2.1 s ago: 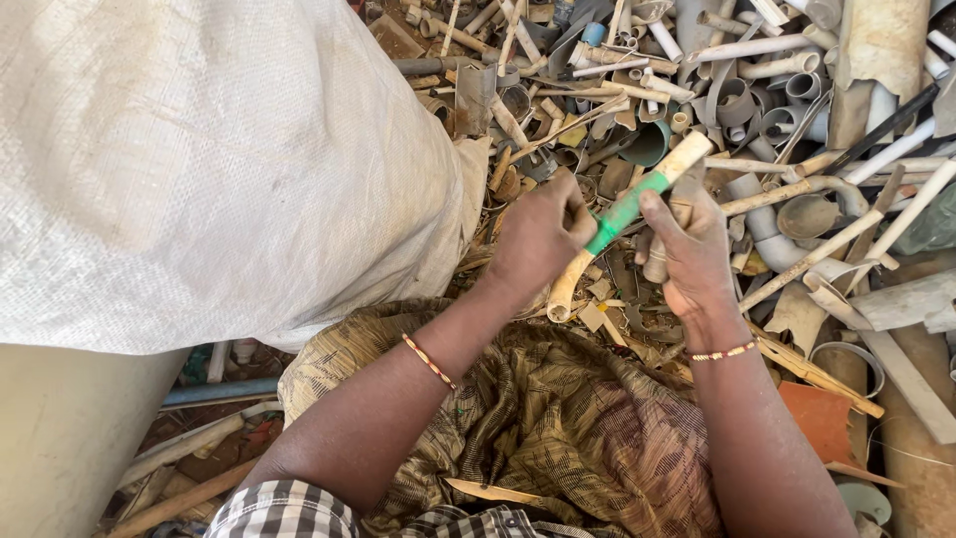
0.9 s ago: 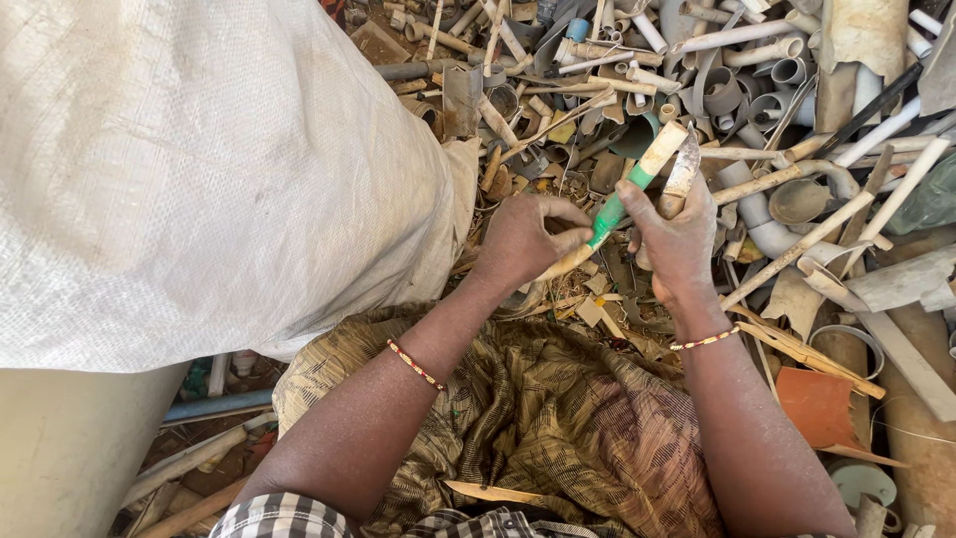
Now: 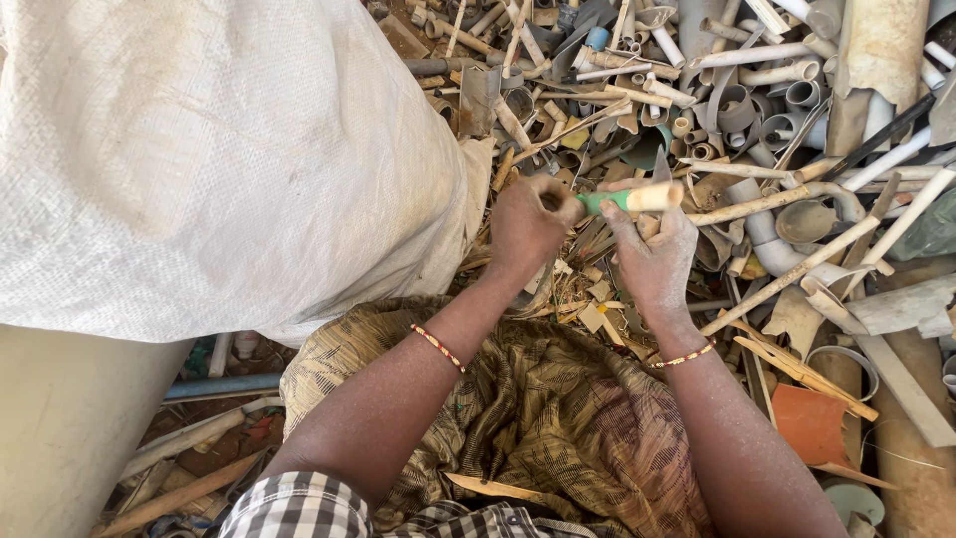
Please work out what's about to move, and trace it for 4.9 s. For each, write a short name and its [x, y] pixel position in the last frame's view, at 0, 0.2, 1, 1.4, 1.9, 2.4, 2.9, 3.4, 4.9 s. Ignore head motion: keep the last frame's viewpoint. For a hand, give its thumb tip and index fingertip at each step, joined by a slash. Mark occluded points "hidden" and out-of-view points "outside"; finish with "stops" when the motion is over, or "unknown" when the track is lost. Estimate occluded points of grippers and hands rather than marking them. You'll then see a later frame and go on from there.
bent cream pipe with green tape: [600, 202] [594, 213] [637, 225] [579, 176] [599, 210] [577, 215] [626, 142] [586, 153] [573, 159]
small knife with wooden handle: [657, 182] [658, 178] [692, 228] [737, 187] [651, 217] [664, 211] [651, 209] [627, 215] [612, 214]
left hand: [575, 203]/[566, 202] [568, 201]/[558, 199] [587, 200]/[615, 225] [583, 185]/[578, 169] [588, 210]/[579, 218] [526, 167]/[537, 174] [540, 180]/[539, 165] [542, 170]/[538, 158] [519, 162]/[515, 126]
right hand: [603, 207]/[607, 195] [610, 212]/[611, 203] [684, 208]/[683, 183] [692, 178]/[690, 167] [617, 231]/[618, 208] [632, 210]/[632, 194] [630, 194]/[607, 198] [603, 207]/[577, 209] [590, 210]/[558, 218]

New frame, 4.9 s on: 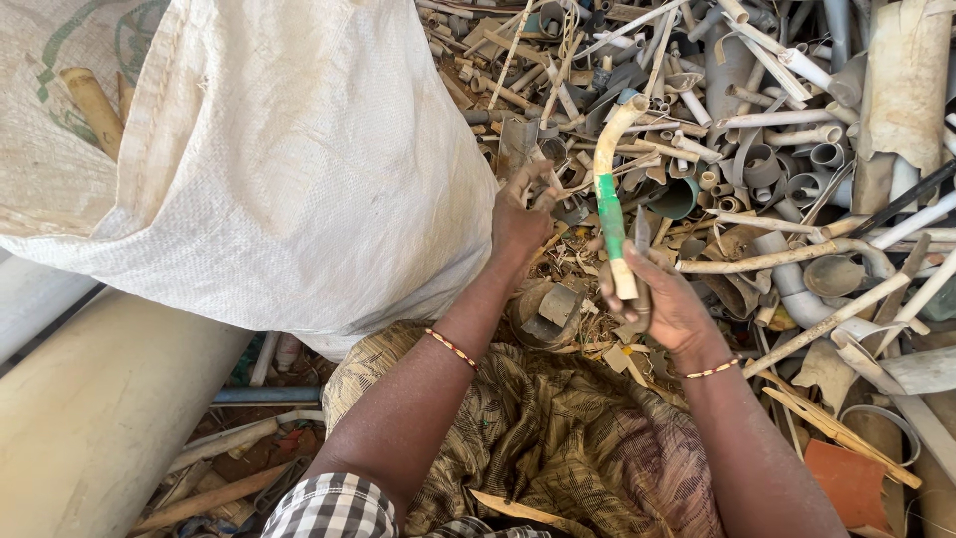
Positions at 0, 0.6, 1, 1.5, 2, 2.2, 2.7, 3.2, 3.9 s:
bent cream pipe with green tape: [608, 199] [609, 200] [595, 208] [593, 203] [600, 213] [591, 251] [614, 219] [622, 242] [623, 223]
small knife with wooden handle: [642, 251] [653, 255] [628, 261] [629, 254] [648, 253] [657, 271] [724, 243] [728, 236] [692, 263]
left hand: [555, 199]/[554, 167] [574, 194]/[569, 202] [581, 201]/[578, 186] [576, 198]/[576, 198] [568, 187]/[580, 174] [571, 224]/[589, 223] [572, 233]/[585, 209] [594, 237]/[589, 240] [595, 215]/[591, 208]
right hand: [622, 246]/[591, 252] [640, 247]/[607, 255] [596, 259]/[596, 270] [596, 255]/[604, 255] [613, 264]/[621, 280] [626, 288]/[629, 295] [696, 223]/[678, 226] [689, 220]/[682, 231] [698, 213]/[677, 214]

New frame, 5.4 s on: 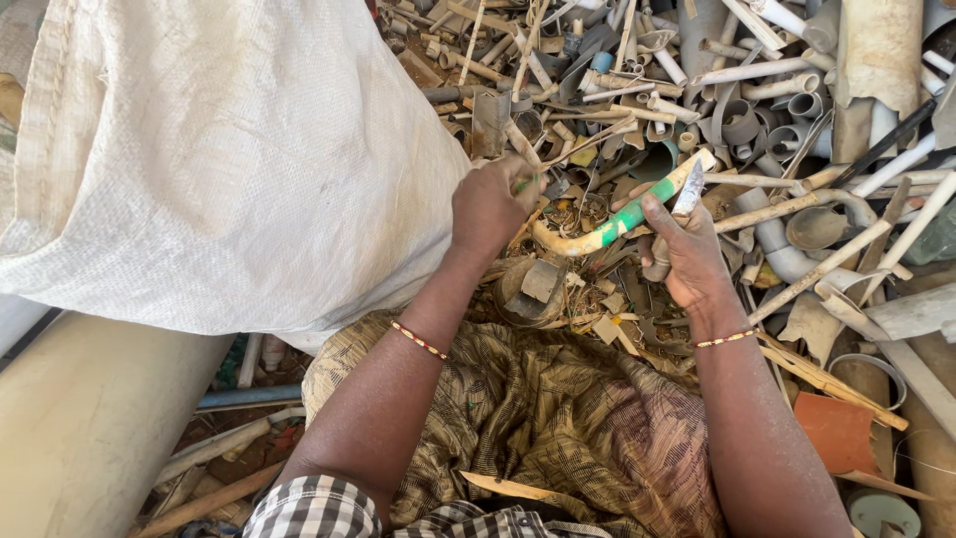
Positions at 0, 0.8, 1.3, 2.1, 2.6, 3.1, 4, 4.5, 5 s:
bent cream pipe with green tape: [623, 220] [613, 214] [614, 201] [634, 191] [625, 199] [616, 243] [601, 260] [617, 246] [567, 176]
small knife with wooden handle: [681, 211] [679, 214] [678, 222] [696, 212] [692, 212] [663, 215] [630, 219] [661, 207] [634, 210]
left hand: [531, 187]/[529, 184] [585, 234]/[581, 222] [578, 218]/[579, 205] [537, 206]/[555, 208] [548, 183]/[546, 183] [553, 201]/[552, 196] [544, 198]/[529, 206] [606, 272]/[604, 264] [582, 233]/[575, 218]
right hand: [648, 199]/[639, 196] [630, 201]/[631, 197] [633, 199]/[639, 191] [658, 186]/[664, 182] [652, 190]/[656, 189] [617, 215]/[617, 210] [586, 231]/[585, 227] [638, 197]/[629, 197] [624, 225]/[643, 198]

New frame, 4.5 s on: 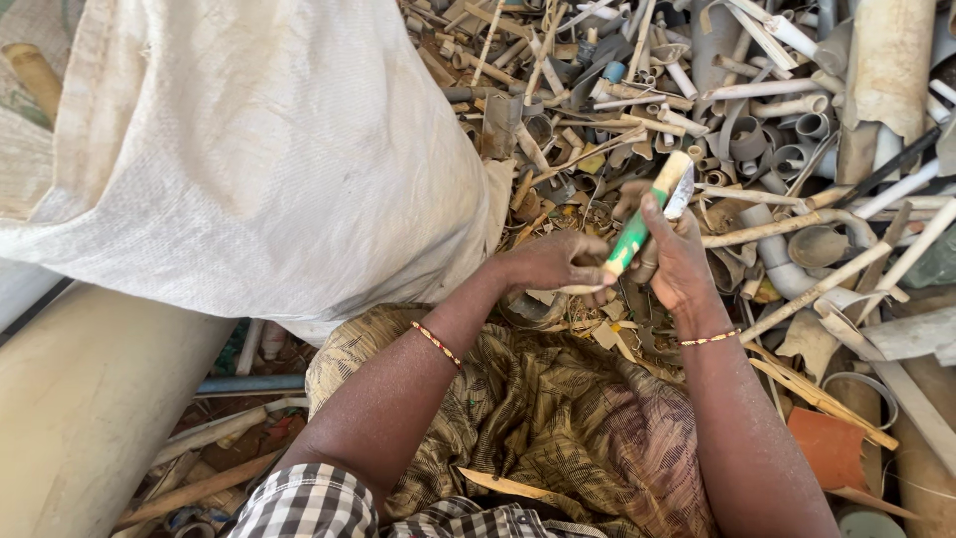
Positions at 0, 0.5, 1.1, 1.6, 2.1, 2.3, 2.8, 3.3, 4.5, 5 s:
bent cream pipe with green tape: [626, 248] [578, 177] [587, 175] [575, 172] [575, 173] [572, 175] [580, 189] [582, 186] [608, 192] [629, 198]
small knife with wooden handle: [672, 211] [644, 213] [604, 224] [587, 208] [580, 206] [584, 208] [604, 185] [600, 193] [704, 190] [705, 200]
left hand: [614, 273]/[611, 266] [591, 234]/[584, 219] [589, 235]/[570, 218] [567, 225]/[553, 202] [566, 230]/[548, 208] [559, 226]/[546, 211] [562, 238]/[551, 221] [549, 236]/[553, 222] [593, 245]/[583, 221] [601, 224]/[601, 196]
right hand: [650, 200]/[640, 199] [633, 228]/[653, 202] [600, 237]/[607, 211] [589, 227]/[595, 211] [589, 228]/[596, 214] [587, 231]/[592, 203] [611, 208]/[615, 199] [604, 215]/[609, 208] [668, 187]/[674, 180] [675, 183]/[663, 176]

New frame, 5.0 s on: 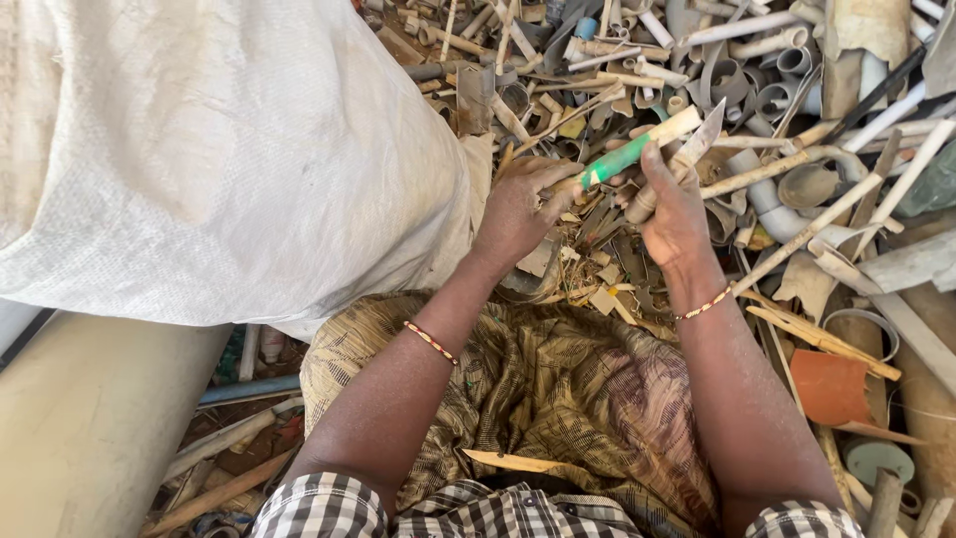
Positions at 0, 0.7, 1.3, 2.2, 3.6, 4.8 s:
bent cream pipe with green tape: [605, 167] [591, 170] [606, 161] [560, 197] [557, 163] [554, 163]
small knife with wooden handle: [681, 161] [668, 179] [689, 174] [618, 199] [601, 200] [594, 197]
left hand: [579, 196]/[577, 168] [562, 180]/[555, 178] [575, 196]/[557, 211] [524, 181]/[545, 179] [541, 164]/[543, 166] [540, 175]/[540, 165]
right hand: [650, 147]/[638, 141] [629, 159]/[623, 148] [663, 144]/[652, 144] [587, 215]/[583, 212] [565, 210]/[565, 194] [558, 210]/[570, 185]

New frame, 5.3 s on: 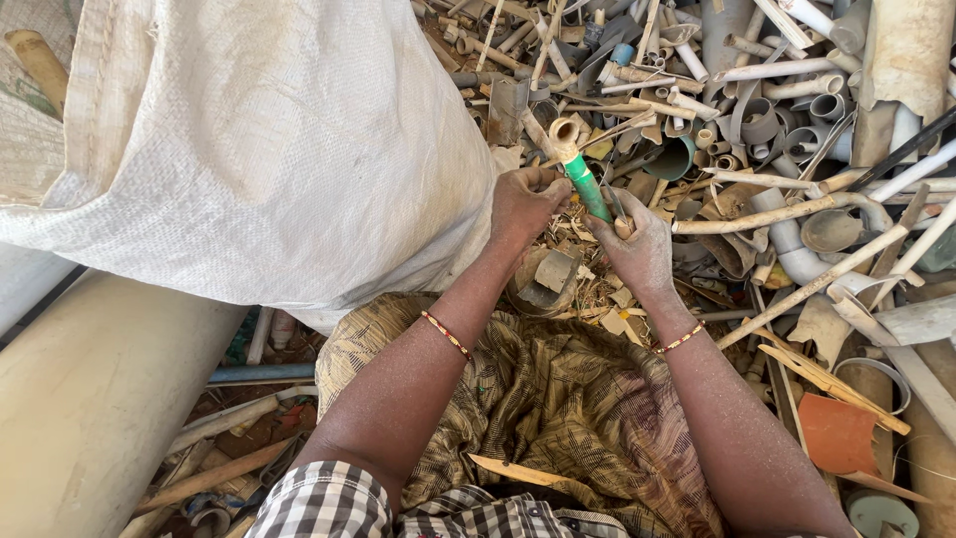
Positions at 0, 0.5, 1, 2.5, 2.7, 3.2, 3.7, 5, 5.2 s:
bent cream pipe with green tape: [580, 176] [593, 177] [586, 174] [596, 178] [601, 175] [666, 166] [617, 181] [606, 151] [612, 154]
small knife with wooden handle: [618, 218] [649, 213] [632, 214] [624, 213] [632, 208] [694, 207] [647, 208] [619, 203] [611, 201]
scrap of green tape: hidden hidden hidden hidden hidden [531, 137] [546, 202] hidden hidden
left hand: [568, 185]/[566, 184] [562, 164]/[576, 179] [573, 171]/[574, 172] [593, 183]/[590, 174] [582, 168]/[585, 169] [516, 138]/[527, 136] [565, 160]/[564, 152] [588, 218]/[579, 190] [590, 220]/[583, 188]
right hand: [585, 219]/[603, 190] [622, 215]/[601, 203] [604, 216]/[595, 196] [584, 223]/[601, 208] [587, 216]/[599, 200] [655, 206]/[631, 199] [605, 214]/[625, 207] [621, 210]/[628, 208] [614, 212]/[620, 202]

